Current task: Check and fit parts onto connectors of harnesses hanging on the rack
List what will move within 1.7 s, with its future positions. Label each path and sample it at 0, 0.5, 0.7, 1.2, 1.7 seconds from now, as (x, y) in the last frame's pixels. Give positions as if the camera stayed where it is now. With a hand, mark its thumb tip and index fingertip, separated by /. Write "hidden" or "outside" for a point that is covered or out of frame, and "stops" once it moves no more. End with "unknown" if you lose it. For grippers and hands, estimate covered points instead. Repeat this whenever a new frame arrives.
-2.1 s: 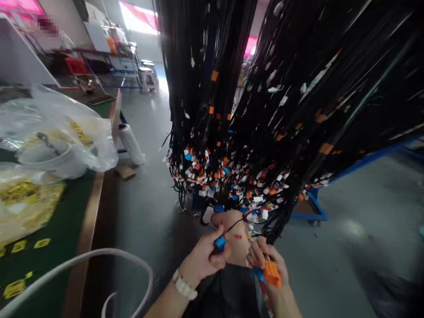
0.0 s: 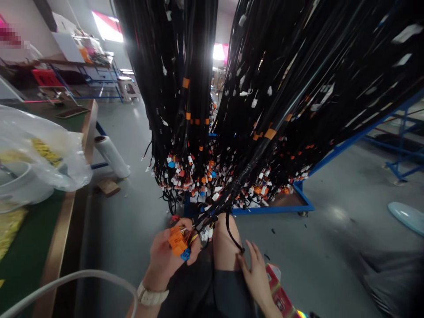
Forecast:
black harness ends with orange and blue connectors: (179, 243) (182, 243) (189, 242) (191, 239) (181, 233)
cable with wide black and orange connector: hidden (274, 290) (278, 285) (267, 271) (222, 316)
left hand: (170, 229)/(190, 231) (176, 229)/(193, 230) (184, 228)/(199, 231) (187, 227)/(200, 226) (175, 215)/(191, 217)
right hand: (241, 256)/(245, 243) (278, 242)/(279, 253) (279, 234)/(282, 243) (262, 235)/(272, 248) (228, 264)/(224, 267)

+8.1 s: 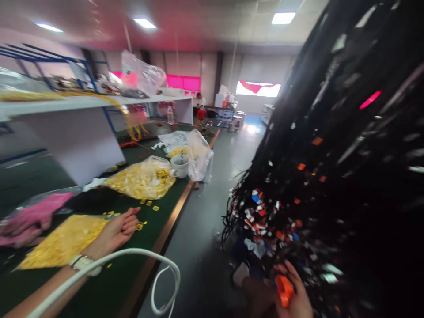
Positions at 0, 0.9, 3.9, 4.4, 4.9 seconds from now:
black harness ends with orange and blue connectors: (284, 289) (293, 306) outside outside outside
handful of small yellow clips: hidden hidden hidden (211, 202) (263, 294)
left hand: (136, 213)/(138, 210) (261, 264)/(261, 260) unknown
right hand: (285, 270)/(286, 264) (296, 284)/(297, 269) (310, 304)/(308, 289) (311, 310)/(309, 292) outside/(313, 307)

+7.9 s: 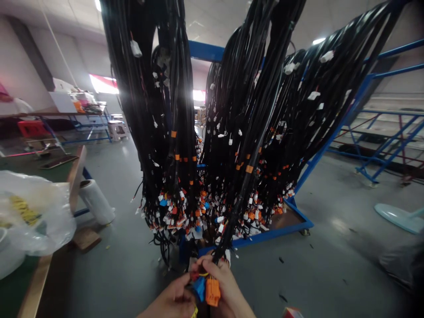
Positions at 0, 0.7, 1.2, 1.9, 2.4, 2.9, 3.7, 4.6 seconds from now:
black harness ends with orange and blue connectors: (208, 290) (214, 283) (229, 260) (224, 256) (225, 262) (216, 266) (210, 272) (212, 269)
handful of small yellow clips: (195, 312) (191, 292) (182, 294) (181, 288) (201, 260) (194, 263) (199, 270) (200, 271)
left hand: (195, 307)/(205, 274) (195, 292)/(195, 290) (193, 279)/(197, 278) (190, 266)/(189, 279) (202, 260)/(204, 265) (195, 263)/(196, 260) (198, 270)/(201, 266) (198, 269)/(205, 269)
right hand: (206, 263)/(200, 264) (209, 263)/(206, 265) (228, 247)/(228, 242) (223, 243)/(225, 237) (222, 248)/(223, 242) (214, 253)/(215, 246) (209, 258)/(211, 251) (209, 256)/(210, 251)

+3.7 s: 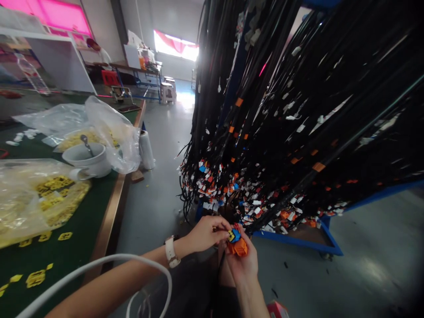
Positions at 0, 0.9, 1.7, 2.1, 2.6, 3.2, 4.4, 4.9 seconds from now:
black harness ends with orange and blue connectors: (237, 242) (239, 241) (240, 240) (240, 242) (239, 242) (239, 245) (237, 251) (236, 249)
left hand: (230, 236)/(232, 234) (232, 235)/(236, 238) (232, 232)/(226, 238) (233, 235)/(227, 241) (234, 236)/(226, 240) (235, 239)/(226, 244) (235, 247)/(240, 240) (235, 243)/(237, 239)

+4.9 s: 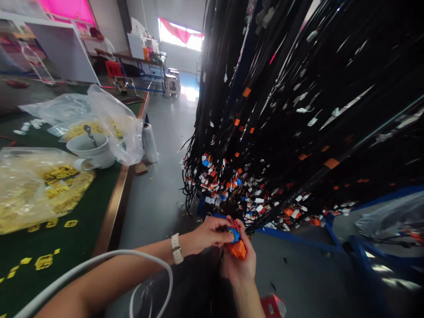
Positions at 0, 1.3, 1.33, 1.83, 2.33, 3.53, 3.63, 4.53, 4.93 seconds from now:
black harness ends with orange and blue connectors: (237, 244) (240, 232) (240, 232) (239, 229) (237, 226) (233, 222) stops
handful of small yellow clips: hidden (221, 224) (223, 222) (230, 228) (231, 228) (229, 226) stops
left hand: (237, 239)/(239, 234) (229, 228)/(228, 222) (229, 227)/(229, 222) (234, 234)/(231, 229) (232, 234)/(227, 232) (233, 234)/(231, 230) (234, 234)/(232, 229) (230, 230)/(233, 222) (231, 227)/(231, 224)
right hand: (241, 230)/(239, 222) (245, 221)/(246, 217) (244, 221)/(246, 217) (243, 219)/(245, 216) (240, 217)/(242, 213) (233, 212)/(233, 210) stops

